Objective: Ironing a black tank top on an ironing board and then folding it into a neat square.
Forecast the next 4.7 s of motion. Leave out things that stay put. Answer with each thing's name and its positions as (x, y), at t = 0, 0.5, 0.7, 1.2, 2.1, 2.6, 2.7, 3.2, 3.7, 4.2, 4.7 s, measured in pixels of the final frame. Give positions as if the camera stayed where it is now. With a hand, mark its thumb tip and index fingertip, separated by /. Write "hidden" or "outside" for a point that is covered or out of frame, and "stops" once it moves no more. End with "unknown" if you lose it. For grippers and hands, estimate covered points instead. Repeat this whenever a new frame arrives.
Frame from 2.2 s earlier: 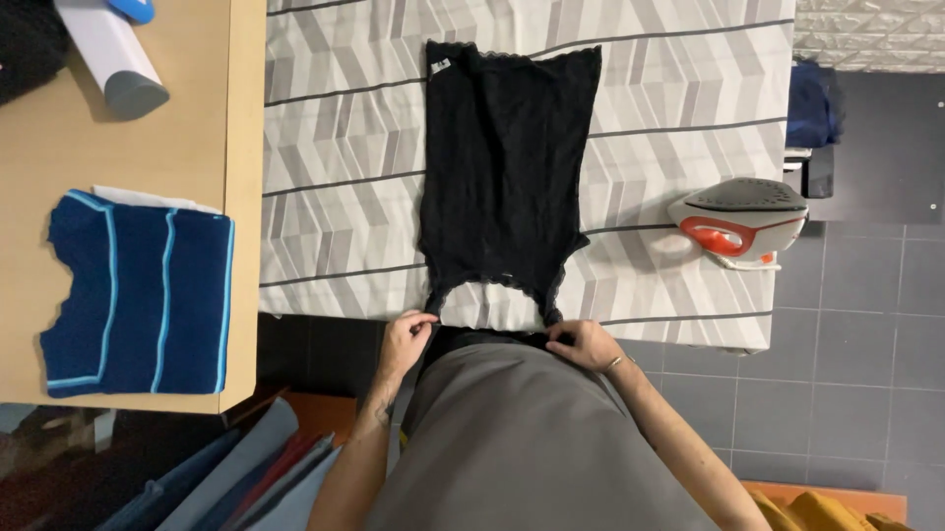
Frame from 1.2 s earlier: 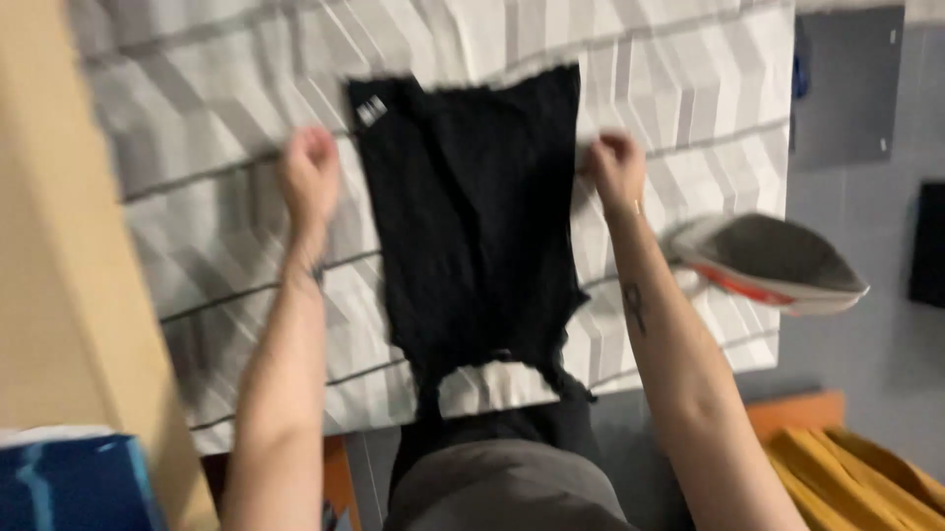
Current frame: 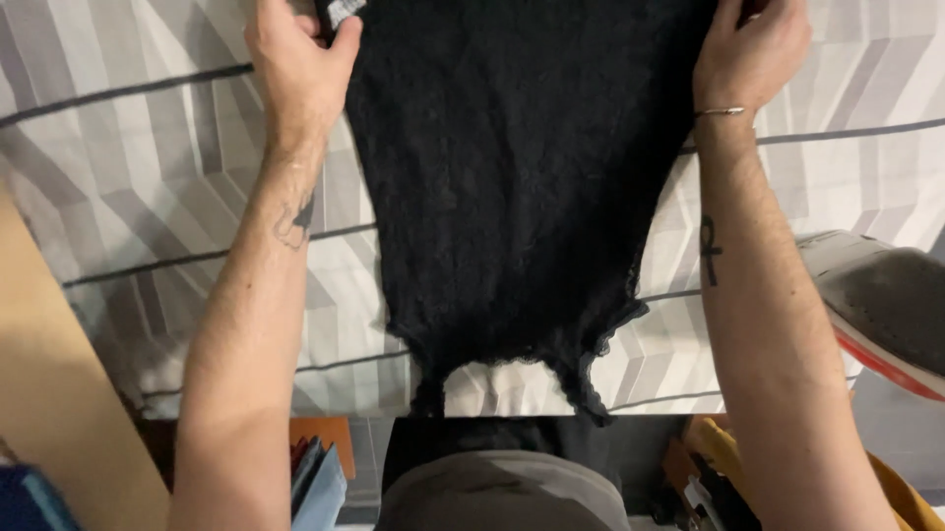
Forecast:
black lace-trimmed tank top: (514, 162) (517, 183) stops
white and orange steam iron: (879, 313) (879, 313) (879, 313) (879, 313) (877, 313) (906, 396) (821, 408) (542, 324) (545, 335) (564, 313) (593, 208)
left hand: (359, 14)/(316, 9) (396, 70)/(385, 34) (492, 209)/(483, 158) (499, 282)/(461, 224) (547, 405)/(546, 371) (519, 417)/(528, 383) (508, 415)/(516, 379) (467, 428)/(475, 391) (467, 427)/(458, 381) (472, 367)/(449, 328) (471, 371)/(449, 330)

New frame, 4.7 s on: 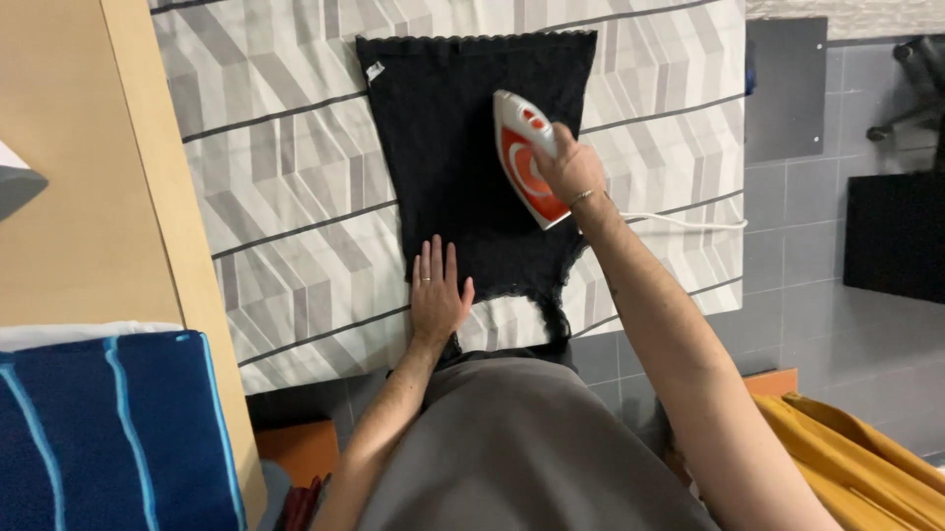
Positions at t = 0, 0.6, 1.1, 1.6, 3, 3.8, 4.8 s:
white and orange steam iron: (529, 159) (543, 125) (543, 180) (550, 174) (540, 248) (557, 252) (465, 205)
left hand: (473, 280)/(454, 246) (471, 280)/(455, 247) (468, 280)/(454, 247) (469, 281)/(456, 245) (462, 305)/(419, 264) (460, 313)/(416, 267) (456, 308)/(452, 285)
right hand: (534, 156)/(550, 136) (550, 117)/(572, 99) (547, 176)/(564, 147) (555, 170)/(577, 144) (539, 278)/(531, 247) (561, 274)/(553, 238) (459, 219)/(464, 187)

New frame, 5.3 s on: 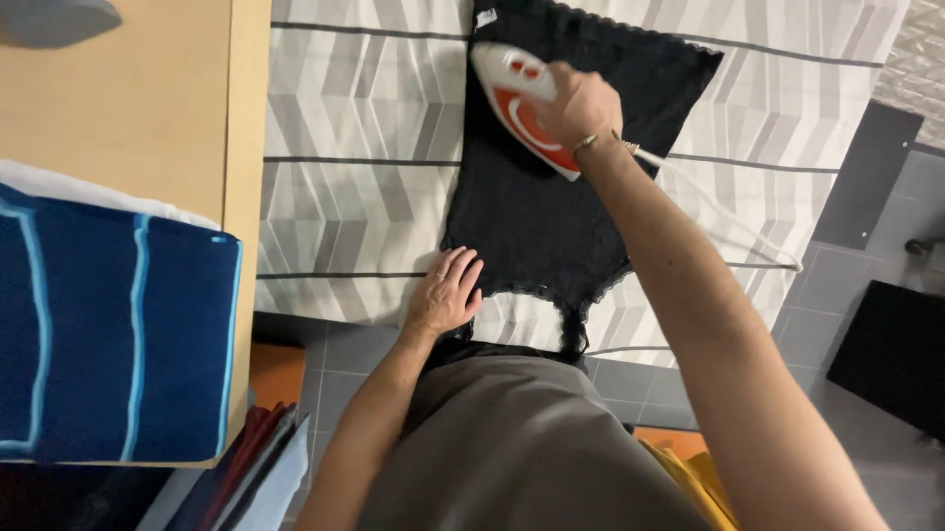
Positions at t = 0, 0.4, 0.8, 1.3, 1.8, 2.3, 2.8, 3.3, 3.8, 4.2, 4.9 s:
white and orange steam iron: (529, 106) (540, 84) (565, 140) (609, 110) (621, 164) (638, 165) (688, 122) (796, 211) (777, 271) stops
left hand: (478, 290)/(481, 264) (478, 289)/(481, 263) (481, 288)/(484, 265) (481, 290)/(484, 264) (478, 290)/(482, 263) (474, 291)/(479, 262) (481, 290)/(483, 264) (483, 292)/(484, 266) (490, 288)/(491, 264) (598, 195)/(610, 180) (661, 94)/(659, 97)
right hand: (518, 104)/(545, 84) (535, 68)/(562, 49) (560, 140)/(582, 109) (606, 101)/(633, 78) (634, 165)/(658, 119) (644, 163)/(677, 130) (709, 112)/(745, 96) (772, 249)/(798, 230) (737, 279)/(764, 277) (720, 307)/(740, 315) (629, 266)/(631, 268)

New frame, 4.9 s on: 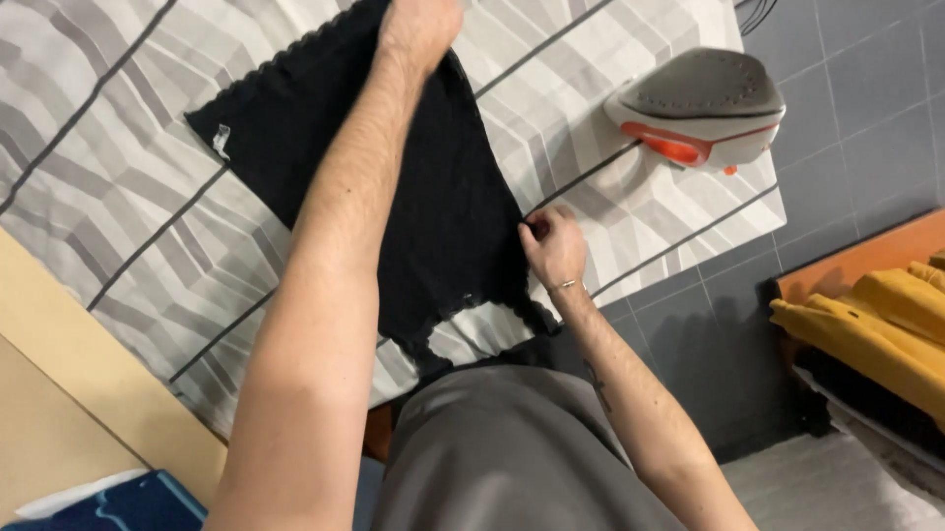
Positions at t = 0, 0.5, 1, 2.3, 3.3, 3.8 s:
black lace-trimmed tank top: (396, 184) (378, 188) (373, 198) (361, 192) (371, 207) (362, 208)
left hand: (441, 29)/(446, 31) (378, 14)/(380, 11) (328, 60)/(349, 57) (473, 300)/(490, 288) (331, 305)/(313, 284) (246, 170)/(215, 153)
right hand: (522, 231)/(528, 230) (487, 264)/(490, 257) (459, 279)/(462, 274) (544, 338)/(545, 327) (407, 393)/(398, 368) (394, 381)/(399, 363)

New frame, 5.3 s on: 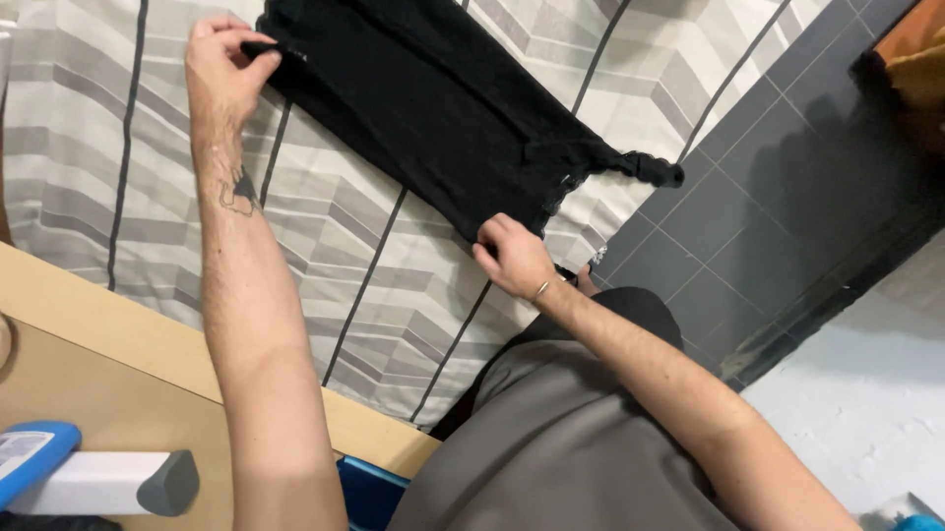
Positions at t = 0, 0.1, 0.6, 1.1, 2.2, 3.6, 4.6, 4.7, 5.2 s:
black lace-trimmed tank top: (421, 115) (426, 115) (433, 99) (432, 100) (429, 90) (453, 109) (451, 109) (444, 103) (444, 103)
left hand: (273, 54)/(274, 41) (273, 48)/(277, 35) (297, 3)/(297, 4) (304, 7)/(289, 8) (526, 205)/(517, 182) (624, 288)/(606, 275) (612, 289)/(592, 267) (583, 278)/(564, 257) (330, 143)/(316, 137)
right hand: (478, 249)/(485, 247) (488, 241)/(493, 241) (515, 205)/(514, 202) (523, 193)/(528, 177) (598, 280)/(604, 271) (670, 230)/(659, 215) (651, 184)/(652, 162) (642, 149)/(641, 132) outside

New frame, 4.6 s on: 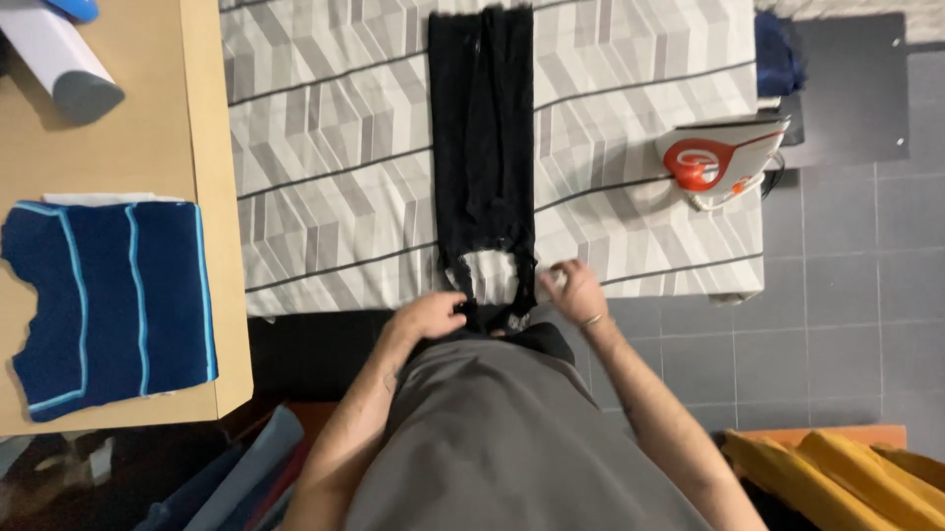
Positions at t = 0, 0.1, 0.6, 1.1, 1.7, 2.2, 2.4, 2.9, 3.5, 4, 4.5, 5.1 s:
black lace-trimmed tank top: (483, 136) (483, 130) (483, 130) (485, 119) (474, 113) (482, 166) (484, 170) (484, 171) (485, 175) (484, 175) (486, 172) (488, 204)
left hand: (463, 315)/(466, 299) (455, 287)/(457, 273) (411, 81)/(407, 73) (437, 12)/(425, 10) (435, 17)/(427, 3) (436, 140)/(425, 129) (442, 147)/(417, 140) (441, 126)/(444, 135) (451, 154)/(445, 156) (427, 139)/(414, 144) (440, 106)/(440, 97) (441, 212)/(439, 214)
right hand: (540, 276)/(552, 271) (552, 249)/(559, 246) (544, 96)/(555, 93) (527, 17)/(543, 10) (515, 13)/(513, 12) (521, 138)/(526, 137) (524, 149)/(530, 143) (525, 141)/(531, 143) (519, 163)/(528, 160) (532, 142)/(549, 138) (527, 103)/(522, 99) (536, 209)/(536, 204)

